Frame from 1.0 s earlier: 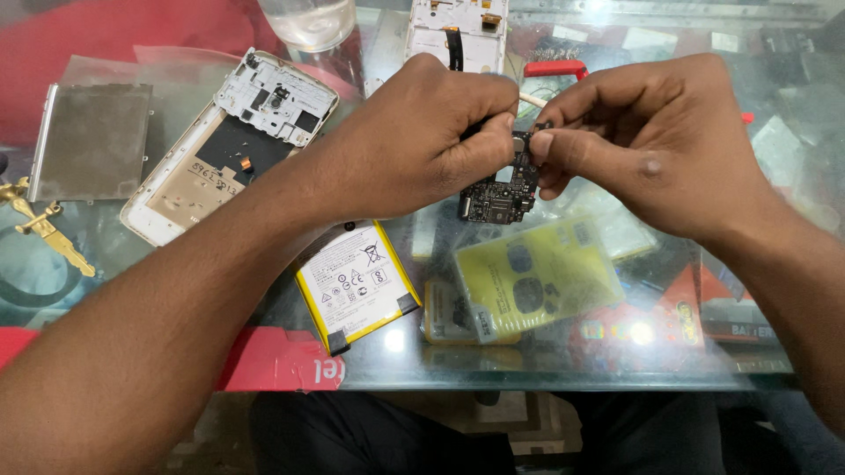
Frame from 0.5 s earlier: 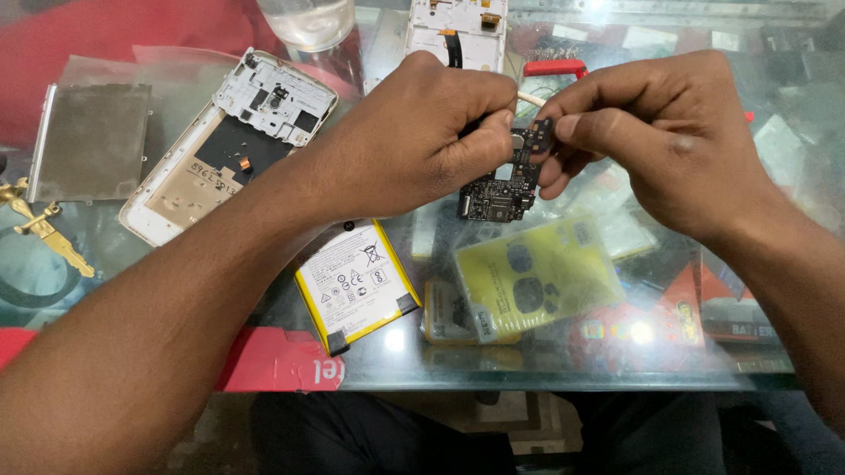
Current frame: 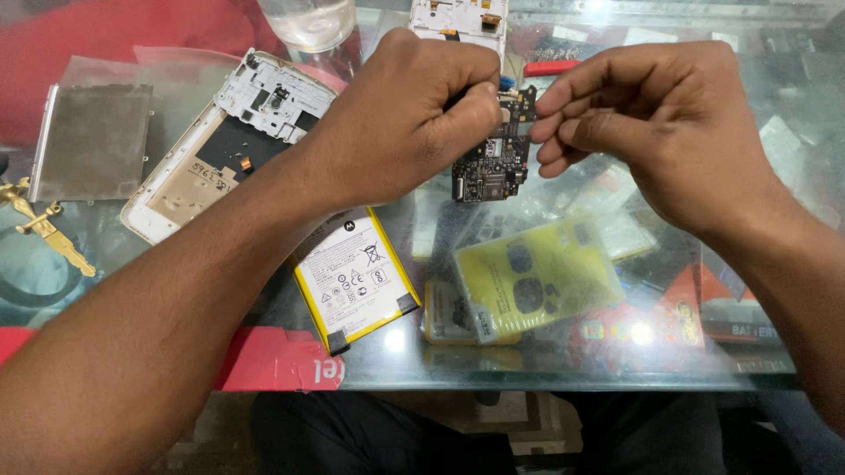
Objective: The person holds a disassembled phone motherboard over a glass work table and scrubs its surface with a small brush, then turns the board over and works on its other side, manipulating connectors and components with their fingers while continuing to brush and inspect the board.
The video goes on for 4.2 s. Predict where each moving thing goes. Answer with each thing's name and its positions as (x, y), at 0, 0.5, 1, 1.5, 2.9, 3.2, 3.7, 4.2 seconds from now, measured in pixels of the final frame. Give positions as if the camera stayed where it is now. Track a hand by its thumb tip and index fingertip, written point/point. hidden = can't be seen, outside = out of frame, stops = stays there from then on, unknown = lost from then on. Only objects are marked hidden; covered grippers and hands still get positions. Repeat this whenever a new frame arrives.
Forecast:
black phone motherboard: (495, 148) (485, 129) (485, 132) (487, 132) (521, 127) (526, 123) (539, 131) (536, 125)
left hand: (492, 94)/(457, 114) (476, 67)/(441, 96) (479, 76)/(441, 103) (482, 73)/(443, 101) (493, 136)/(514, 107) (500, 130)/(524, 83) (508, 137)/(542, 86) (494, 129)/(542, 74)
right hand: (575, 119)/(550, 111) (543, 211)/(533, 177) (554, 436)/(526, 411) (537, 258)/(550, 252) (537, 155)/(529, 74) (553, 139)/(542, 64) (570, 141)/(565, 76) (566, 136)/(557, 70)

